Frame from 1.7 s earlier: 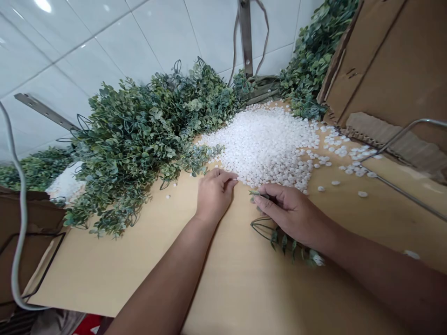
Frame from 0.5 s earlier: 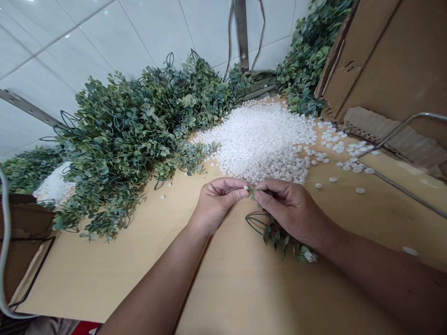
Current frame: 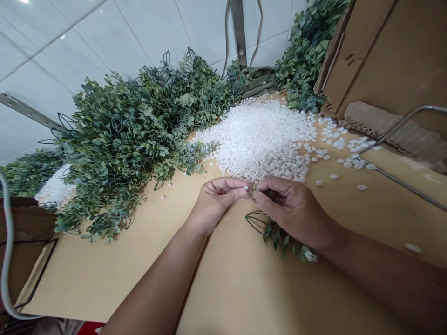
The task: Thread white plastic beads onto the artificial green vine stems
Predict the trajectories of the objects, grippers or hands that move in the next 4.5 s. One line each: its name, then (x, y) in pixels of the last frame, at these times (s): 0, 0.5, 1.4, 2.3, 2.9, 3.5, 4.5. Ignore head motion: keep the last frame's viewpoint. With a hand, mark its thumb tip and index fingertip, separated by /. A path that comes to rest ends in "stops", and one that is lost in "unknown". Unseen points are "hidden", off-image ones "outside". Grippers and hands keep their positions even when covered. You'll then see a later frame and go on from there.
green artificial vine sprig: (193, 155) (193, 155) (193, 155) (193, 155) (185, 129) (229, 160) (272, 205)
left hand: (253, 192)/(248, 187) (253, 191)/(248, 189) (263, 198)/(254, 193) (250, 187)/(253, 192) (250, 186)/(255, 192) (212, 163)/(236, 165) (262, 205)/(273, 184)

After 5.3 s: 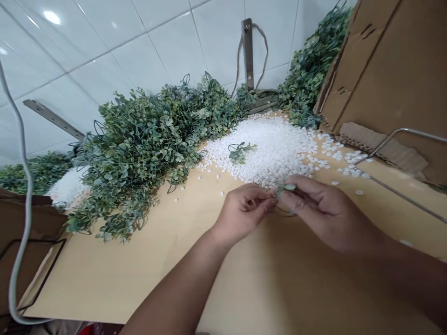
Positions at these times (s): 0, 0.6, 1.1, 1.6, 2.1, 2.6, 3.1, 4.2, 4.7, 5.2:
green artificial vine sprig: (283, 196) (279, 232) stops
left hand: (271, 200)/(270, 208) (233, 187)/(233, 186) (266, 192)/(267, 188) (272, 199)/(269, 193) (277, 201)/(272, 195) (277, 202)/(273, 197) (279, 201)/(273, 199) (282, 201)/(274, 200) (276, 199)/(271, 197) (280, 204)/(272, 200)
right hand: (280, 193)/(277, 201) (272, 198)/(278, 212) (274, 197)/(279, 214) (274, 201)/(278, 213) (275, 202)/(273, 212) (275, 204)/(277, 214) (275, 203)/(280, 214) (274, 205)/(279, 215) (274, 202)/(273, 213) (272, 203)/(277, 214)

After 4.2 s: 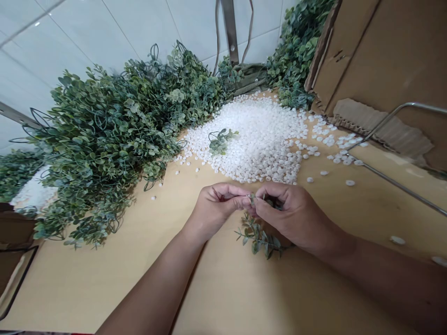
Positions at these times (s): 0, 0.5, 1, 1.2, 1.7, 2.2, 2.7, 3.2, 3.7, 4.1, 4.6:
green artificial vine sprig: (262, 234) (260, 233) (259, 233) (259, 232) (260, 235) (261, 215) (273, 215) (265, 247) (261, 244) (258, 229) (260, 228)
left hand: (260, 200)/(253, 198) (254, 197)/(249, 194) (259, 202)/(250, 197) (262, 204)/(252, 197) (264, 201)/(254, 198) (247, 206)/(248, 194) (260, 206)/(259, 198) (260, 203)/(257, 206) (250, 192)/(251, 192) (241, 184)/(247, 180) (251, 185)/(248, 179)
right hand: (253, 202)/(259, 214) (253, 200)/(252, 211) (252, 200)/(256, 213) (252, 201)/(251, 212) (250, 199)/(254, 211) (258, 179)/(257, 186) (277, 160)/(277, 165) (298, 177)/(284, 195) (253, 199)/(258, 211) (256, 195)/(266, 210) (257, 196)/(258, 209)

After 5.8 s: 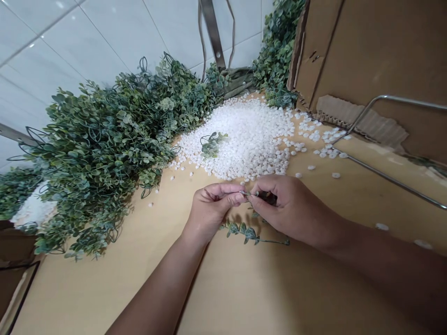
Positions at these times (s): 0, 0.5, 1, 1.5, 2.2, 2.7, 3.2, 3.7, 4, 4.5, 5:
green artificial vine sprig: (251, 225) (253, 227) (252, 229) (250, 225) (249, 224) (250, 224) (249, 227) (248, 226) (249, 224) (249, 224) (247, 209)
left hand: (251, 196)/(244, 189) (255, 198)/(246, 193) (258, 199)/(249, 193) (251, 193)/(247, 188) (252, 191)/(247, 189) (251, 190)/(245, 187) (249, 190)/(246, 188) (247, 189)/(244, 184) (248, 189)/(245, 186) (249, 190)/(245, 187) (232, 192)/(231, 186)
right hand: (253, 197)/(257, 208) (255, 198)/(262, 210) (254, 199)/(263, 211) (252, 195)/(249, 206) (249, 195)/(256, 208) (249, 194)/(252, 205) (249, 194)/(254, 207) (249, 192)/(252, 203) (249, 193)/(255, 205) (248, 193)/(245, 204) (248, 177)/(247, 186)

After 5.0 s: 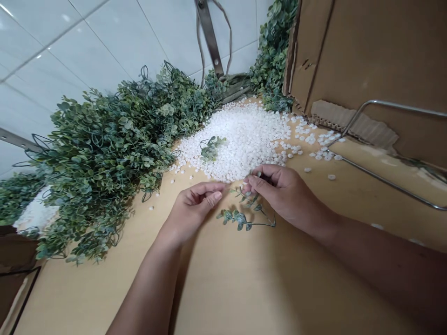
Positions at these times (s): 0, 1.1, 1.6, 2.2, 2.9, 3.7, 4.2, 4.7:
green artificial vine sprig: (246, 211) (251, 222) (250, 215) (252, 228) (252, 225) (253, 219) stops
left hand: (231, 194)/(229, 188) (244, 197)/(241, 204) (227, 187)/(229, 187) (220, 182)/(225, 183) (231, 188)/(234, 187) (247, 194)/(241, 190) (242, 194)/(240, 189) (241, 194)/(239, 191)
right hand: (246, 180)/(245, 188) (250, 179)/(255, 185) (239, 191)/(250, 206) (239, 196)/(250, 209) (241, 194)/(249, 204) (244, 193)/(247, 200) (244, 193)/(244, 201) (244, 193)/(248, 203)

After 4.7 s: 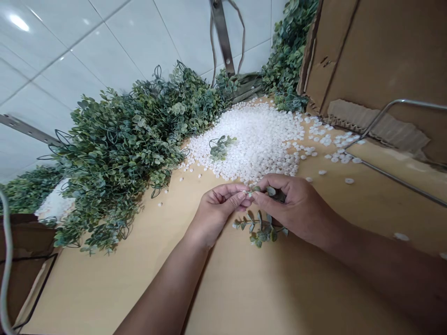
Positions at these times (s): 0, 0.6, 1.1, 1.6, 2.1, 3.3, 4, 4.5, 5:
green artificial vine sprig: (262, 221) (261, 221) (261, 221) (260, 221) (259, 221) (268, 205) (266, 211) hidden hidden
left hand: (252, 195)/(249, 191) (252, 194)/(248, 189) (253, 192)/(248, 188) (252, 193)/(249, 189) (252, 192)/(248, 187) (244, 216)/(245, 209) (231, 188)/(232, 190) (232, 192)/(235, 197) (234, 190)/(240, 194)
right hand: (254, 194)/(258, 205) (255, 196)/(262, 207) (256, 195)/(262, 207) (257, 194)/(263, 206) (256, 193)/(262, 205) (261, 175)/(265, 183) (253, 187)/(260, 194) unknown

